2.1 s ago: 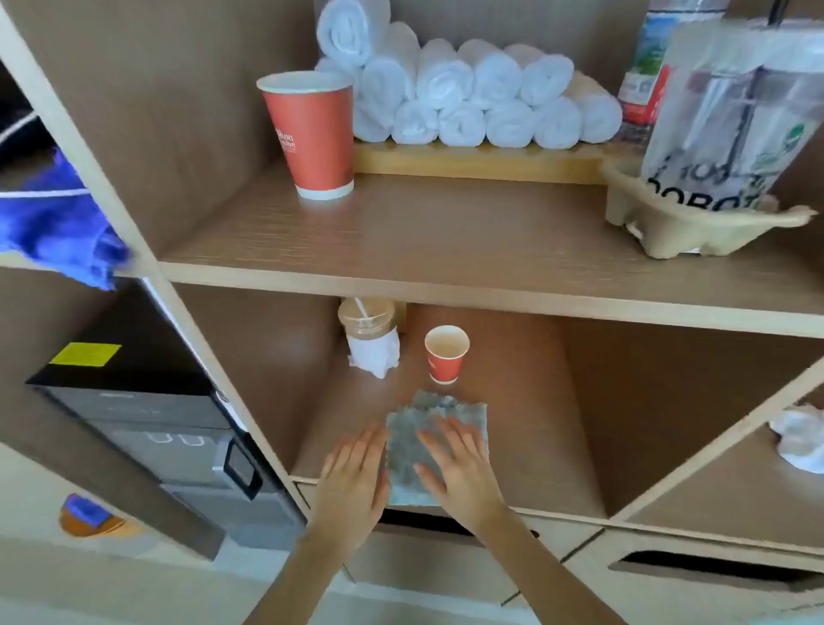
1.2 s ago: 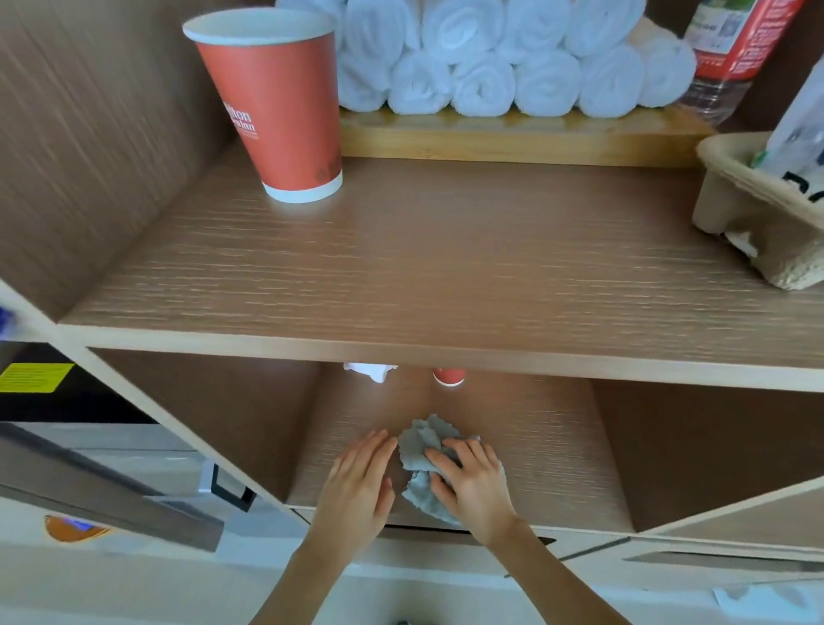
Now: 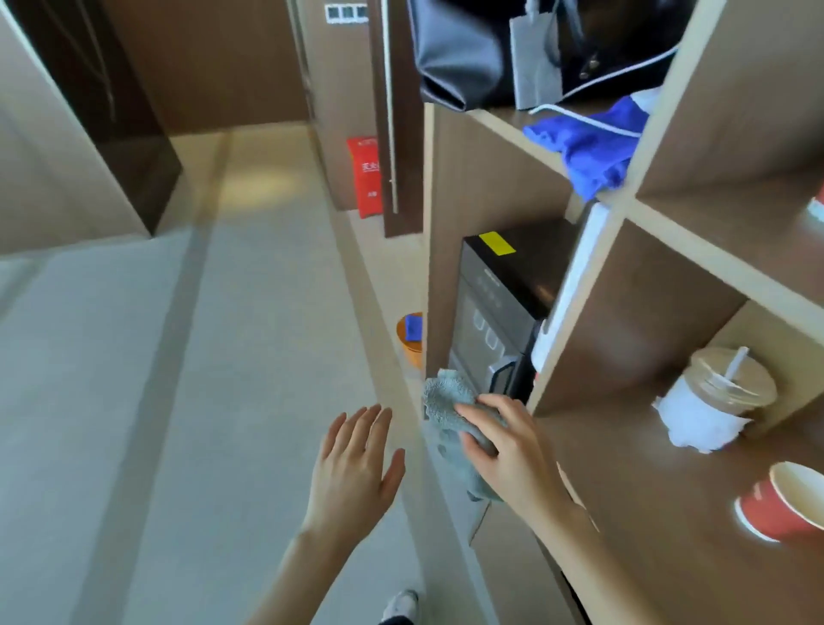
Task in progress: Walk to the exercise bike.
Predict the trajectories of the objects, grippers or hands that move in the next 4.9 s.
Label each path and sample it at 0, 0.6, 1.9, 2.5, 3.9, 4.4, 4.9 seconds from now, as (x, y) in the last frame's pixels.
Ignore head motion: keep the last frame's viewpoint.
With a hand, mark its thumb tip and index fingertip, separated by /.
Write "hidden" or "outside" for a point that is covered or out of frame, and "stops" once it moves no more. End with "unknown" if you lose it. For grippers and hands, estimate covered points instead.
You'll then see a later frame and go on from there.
gray-green rag: (458, 432) outside outside outside outside outside outside
left hand: (397, 450)/(385, 423) outside unknown
right hand: (469, 427)/(463, 405) outside outside outside outside outside outside

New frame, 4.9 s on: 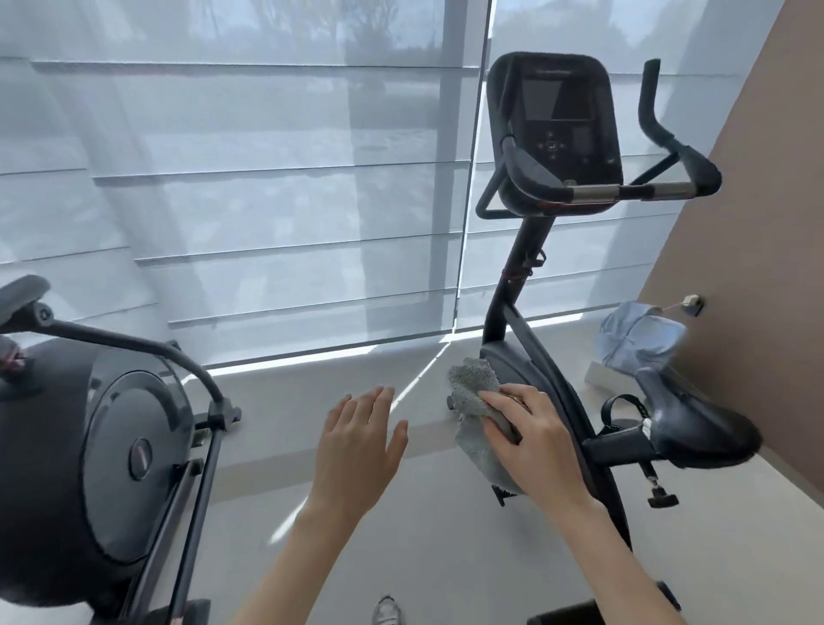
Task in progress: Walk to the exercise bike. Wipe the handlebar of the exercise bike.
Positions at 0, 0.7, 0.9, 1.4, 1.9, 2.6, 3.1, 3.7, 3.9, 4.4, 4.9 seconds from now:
gray-green rag: (479, 420) (430, 231) (428, 204) (434, 179) (454, 134) (512, 68) (519, 70) (519, 66) (516, 72) (512, 71) (513, 62)
left hand: (399, 421)/(387, 395) (391, 226)/(387, 223) (397, 199)/(393, 197) (413, 183)/(412, 173) (447, 141)/(455, 134) (491, 107)/(499, 93) stops
right hand: (488, 423)/(484, 399) (433, 233)/(433, 220) (430, 205)/(431, 194) (437, 180)/(438, 170) (455, 134)/(462, 128) (511, 68)/(518, 56) (516, 78)/(521, 59) (518, 69)/(525, 44) (515, 79)/(519, 54) (509, 75)/(517, 51) (511, 59)/(522, 33)

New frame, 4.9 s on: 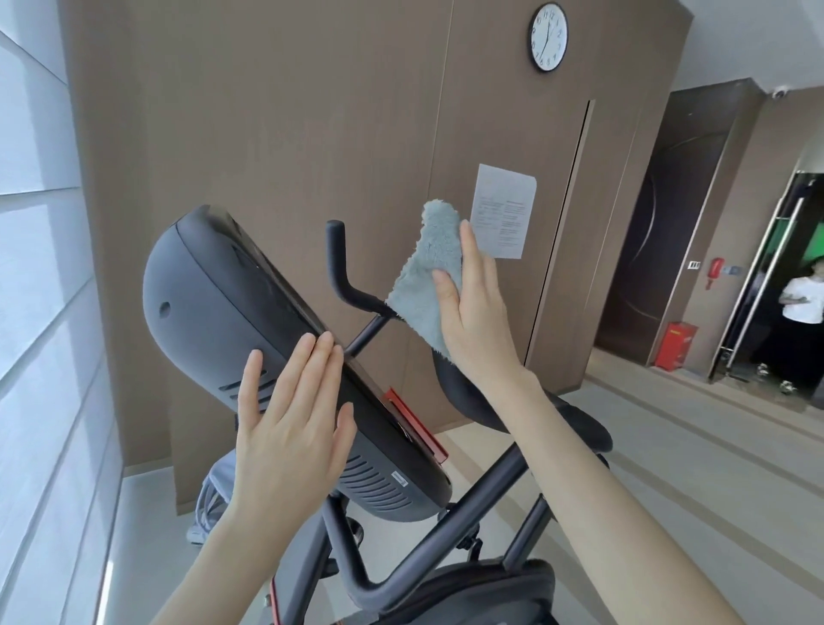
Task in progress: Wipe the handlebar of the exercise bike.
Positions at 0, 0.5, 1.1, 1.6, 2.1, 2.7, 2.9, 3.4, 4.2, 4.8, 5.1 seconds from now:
gray-green rag: (429, 273) (421, 257) (430, 304) (431, 305) (429, 305) (428, 332) (429, 299) (429, 285) (443, 374) (445, 363) (497, 411)
left hand: (337, 394)/(322, 345) (340, 389)/(324, 344) (338, 390)/(326, 342) (337, 392)/(327, 341) (337, 394)/(328, 344) (342, 395)/(328, 345) (343, 395)/(328, 346) (344, 397)/(329, 345) (346, 395)/(328, 349) (400, 385)/(385, 328) (454, 372)/(445, 317)
right hand: (436, 267)/(469, 216) (430, 256)/(447, 212) (428, 327)/(423, 292) (436, 323)/(425, 296) (423, 317)/(426, 292) (425, 341)/(423, 298) (427, 301)/(429, 256) (428, 285)/(442, 230) (448, 375)/(477, 316) (444, 351)/(468, 295) (498, 417)/(483, 372)

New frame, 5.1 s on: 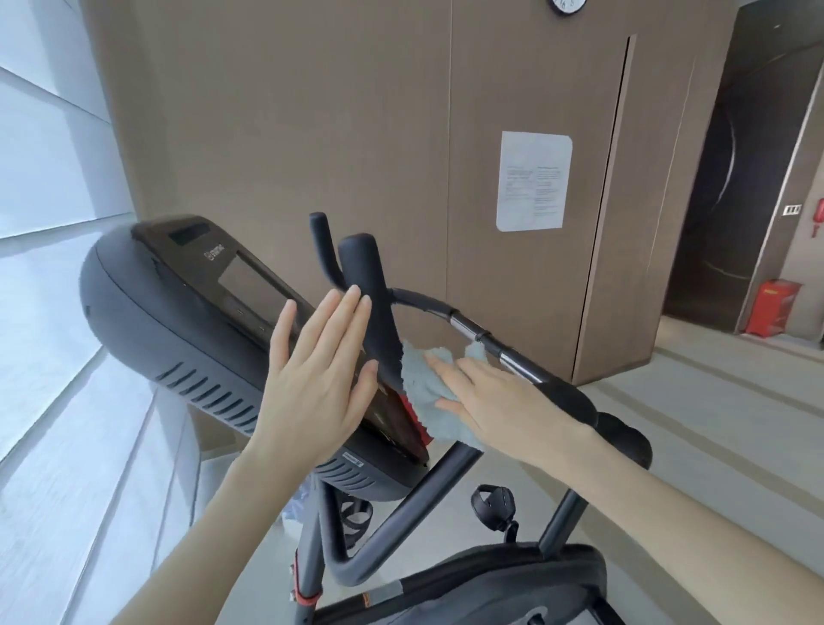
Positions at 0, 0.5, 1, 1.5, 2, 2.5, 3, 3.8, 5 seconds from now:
gray-green rag: (438, 390) (387, 311) (451, 345) (401, 338) (405, 287) (394, 366) (474, 348) (450, 392) (449, 286)
left hand: (367, 353)/(358, 299) (360, 359)/(355, 312) (362, 362)/(364, 308) (349, 348)/(351, 294) (300, 344)/(305, 284) (323, 349)/(331, 296) (366, 354)/(368, 300) (389, 376)/(386, 328) (379, 387)/(377, 331)
right hand: (436, 397)/(426, 352) (379, 313)/(378, 253) (447, 339)/(417, 311) (395, 347)/(385, 284) (424, 309)/(393, 272) (404, 416)/(390, 400) (468, 348)/(442, 331) (441, 388)/(437, 374) (449, 257)/(440, 228)

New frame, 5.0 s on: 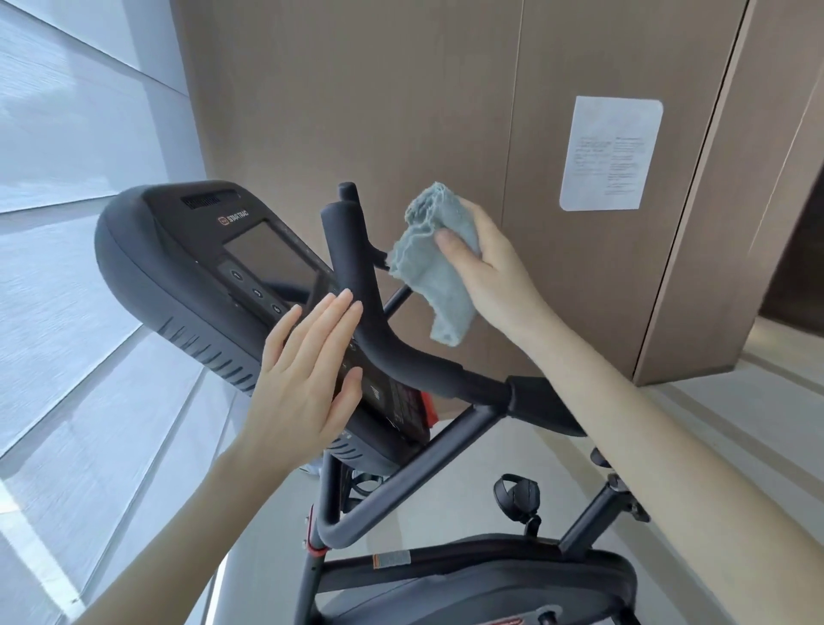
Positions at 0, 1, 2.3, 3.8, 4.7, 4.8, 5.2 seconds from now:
gray-green rag: (435, 260) (383, 244) (513, 376) (526, 400) (530, 398) (552, 406) (628, 394)
left hand: (350, 360)/(354, 302) (282, 368)/(277, 309) (392, 401)/(383, 347) (468, 420)/(459, 370) (467, 417)/(459, 371) (469, 415)/(460, 372) (508, 421)/(497, 383)
right hand: (435, 228)/(430, 195) (368, 249)/(363, 190) (498, 371)/(481, 330) (543, 434)/(522, 400) (543, 437)/(521, 394) (566, 441)/(544, 406) (624, 405)/(610, 363)

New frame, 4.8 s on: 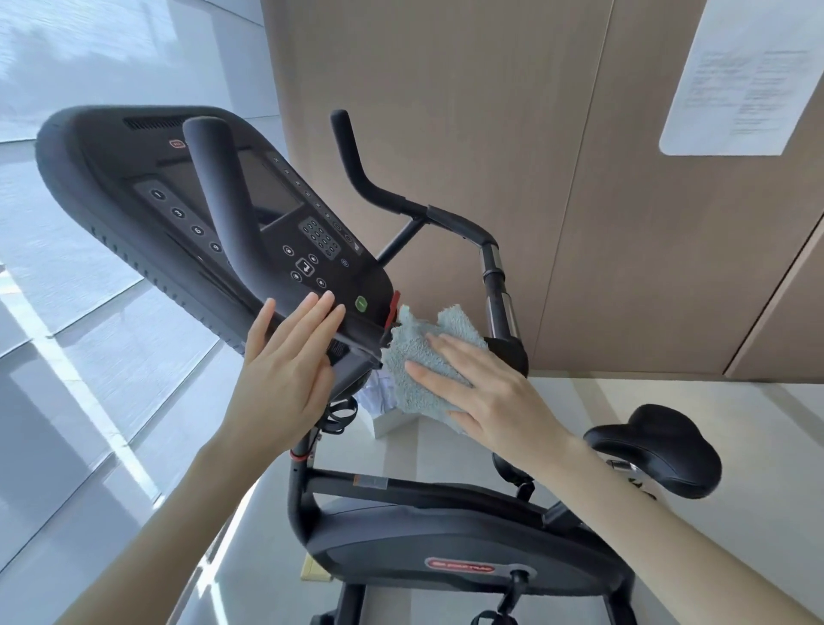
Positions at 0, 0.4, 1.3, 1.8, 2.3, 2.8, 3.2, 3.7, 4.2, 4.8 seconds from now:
gray-green rag: (431, 363) (508, 364) (532, 383) (433, 342) (513, 357) (419, 333) (443, 347) (443, 330) (417, 358) (500, 364)
left hand: (317, 353)/(334, 311) (360, 367)/(371, 329) (412, 380)/(410, 343) (420, 395)/(406, 357) (430, 404)/(406, 358) (373, 370)/(340, 331) (368, 374)/(345, 332) (356, 372)/(339, 323) (365, 396)/(350, 341) (456, 390)/(438, 342)
right hand: (444, 402)/(414, 360) (508, 376)/(489, 325) (535, 405)/(508, 371) (430, 337)/(398, 315) (522, 381)/(496, 348) (403, 314)/(384, 321) (437, 332)/(414, 334) (441, 305)/(415, 279) (431, 384)/(401, 357) (513, 382)/(494, 364)

